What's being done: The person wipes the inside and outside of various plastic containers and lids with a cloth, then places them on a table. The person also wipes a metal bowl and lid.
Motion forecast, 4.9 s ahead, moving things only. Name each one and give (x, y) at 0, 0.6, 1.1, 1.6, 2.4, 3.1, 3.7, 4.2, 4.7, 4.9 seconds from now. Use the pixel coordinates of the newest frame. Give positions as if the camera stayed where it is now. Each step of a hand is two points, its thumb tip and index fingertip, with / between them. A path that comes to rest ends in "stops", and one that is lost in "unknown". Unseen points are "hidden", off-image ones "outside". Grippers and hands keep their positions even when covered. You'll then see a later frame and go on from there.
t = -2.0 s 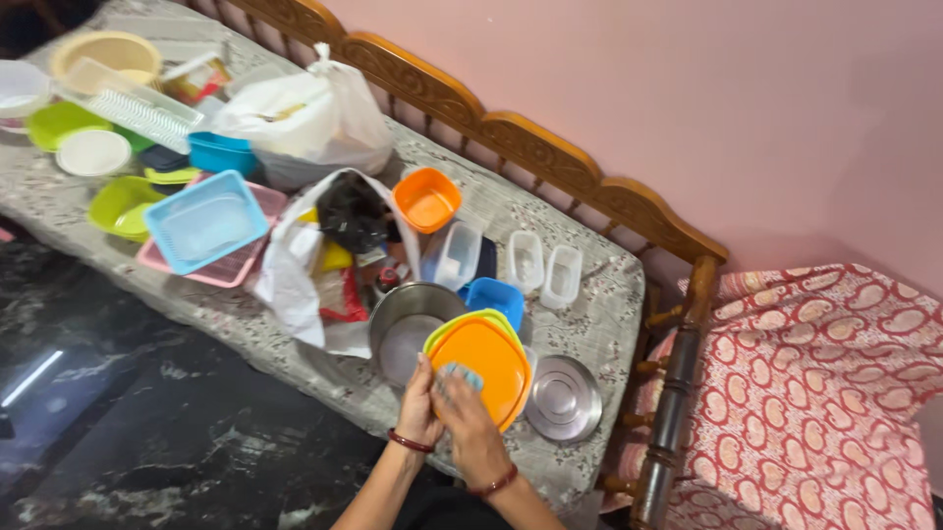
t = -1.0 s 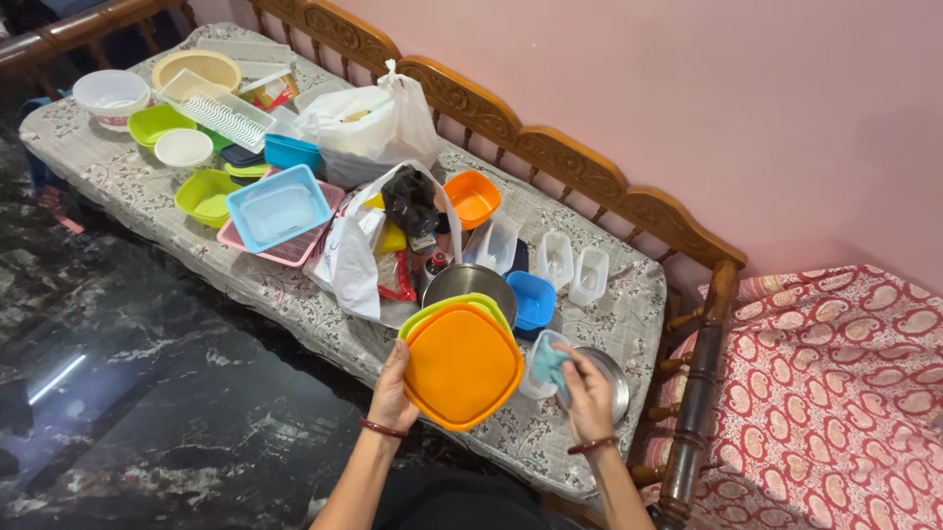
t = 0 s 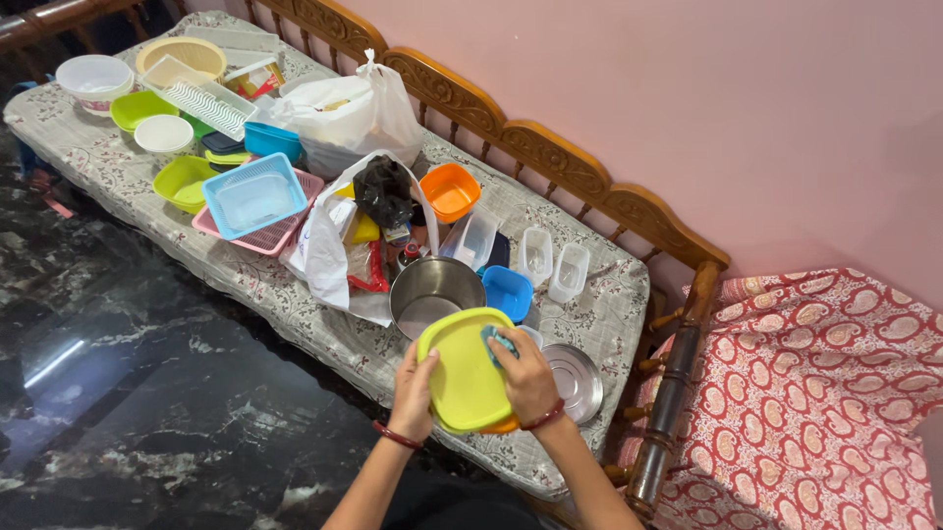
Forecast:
orange plastic lid: (498, 423) (517, 382) (459, 360) (518, 345) (507, 317) (485, 378) (490, 366) (516, 346) stops
lime green plastic lid: (467, 368) (475, 368) (506, 380) (476, 360) (484, 365) (565, 370) (575, 346) stops
light blue cloth: (498, 344) (541, 385) (573, 377) (507, 398) (513, 363) (601, 404) (582, 372) (514, 318) (552, 328) (566, 351)
left hand: (435, 351)/(442, 336) (425, 344)/(442, 337) (436, 352)/(441, 330) (430, 338)/(453, 341) (433, 348)/(462, 354) (464, 360)/(474, 366) (463, 366)/(469, 358) (494, 348)/(496, 334) (476, 342)/(478, 328) (476, 345)/(478, 329)
right hand: (504, 362)/(490, 337) (553, 391)/(542, 386) (556, 364)/(550, 361) (514, 415)/(490, 392) (535, 394)/(504, 370) (590, 385)/(591, 383) (580, 355)/(582, 354) (524, 332)/(519, 305) (574, 355)/(561, 333) (571, 348)/(564, 336)

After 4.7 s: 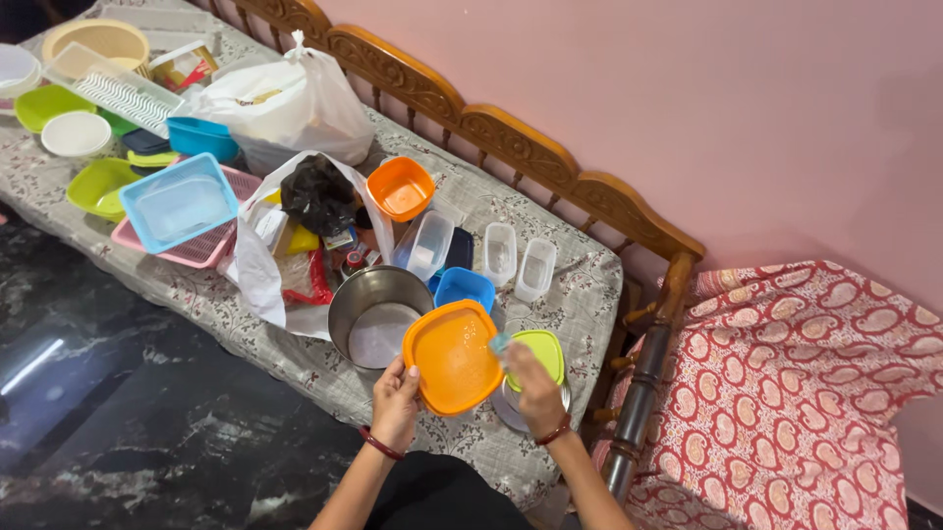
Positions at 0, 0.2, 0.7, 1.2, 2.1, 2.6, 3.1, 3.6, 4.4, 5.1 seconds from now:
orange plastic lid: (454, 358) (460, 361) (446, 385) (454, 404) (505, 367) (538, 324) (515, 322) stops
light blue cloth: (501, 344) (519, 365) (441, 421) (473, 350) (542, 416) (547, 356) (492, 347) (404, 366) (212, 314) (65, 235)
left hand: (416, 366)/(421, 348) (415, 371)/(420, 350) (397, 360)/(425, 354) (411, 381)/(435, 372) (441, 374)/(447, 369) (419, 373)/(429, 369) (437, 362)/(438, 358) (370, 348)/(373, 351) (161, 289)/(150, 299) (11, 211)/(18, 223)
right hand: (525, 373)/(510, 351) (524, 363)/(518, 349) (440, 455)/(436, 417) (470, 369)/(474, 339) (540, 390)/(542, 386) (553, 338)/(555, 335) (508, 334)/(493, 333) (431, 343)/(416, 358) (249, 296)/(248, 303) (147, 204)/(148, 208)

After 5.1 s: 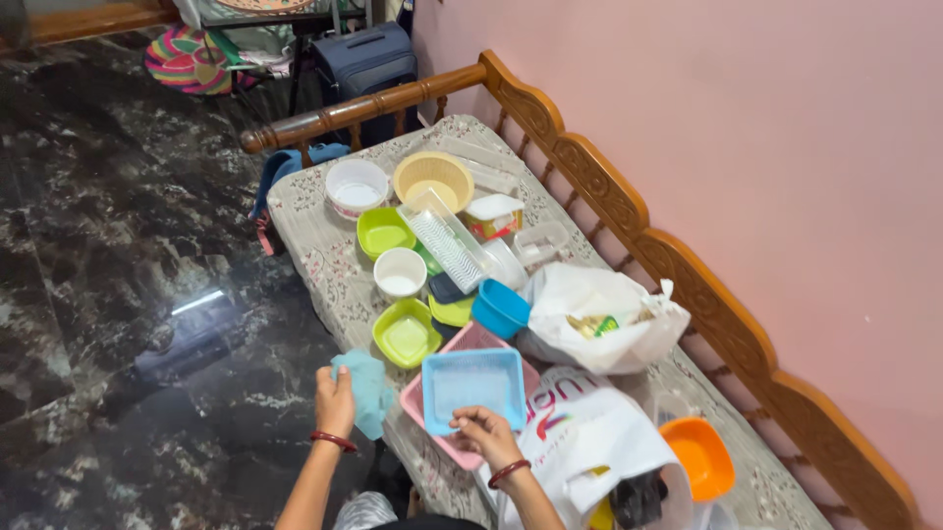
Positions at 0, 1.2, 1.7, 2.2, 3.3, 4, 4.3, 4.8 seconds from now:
light blue cloth: (364, 390) (325, 247) stops
black plastic bag: (638, 499) (638, 499) (638, 499) (638, 499) (638, 499) outside outside outside
white printed shopping bag: (597, 449) (597, 449) (597, 449) (597, 449) (564, 478) (566, 454) stops
left hand: (343, 366)/(338, 370) (334, 278)/(308, 273) (398, 289)/(397, 286) (512, 404)/(520, 406) (558, 463)/(589, 442) outside/(585, 462) outside outside
right hand: (464, 421)/(458, 415) (406, 325)/(409, 324) (474, 320)/(481, 312) (598, 503)/(616, 510) (653, 522)/(655, 525) outside outside outside

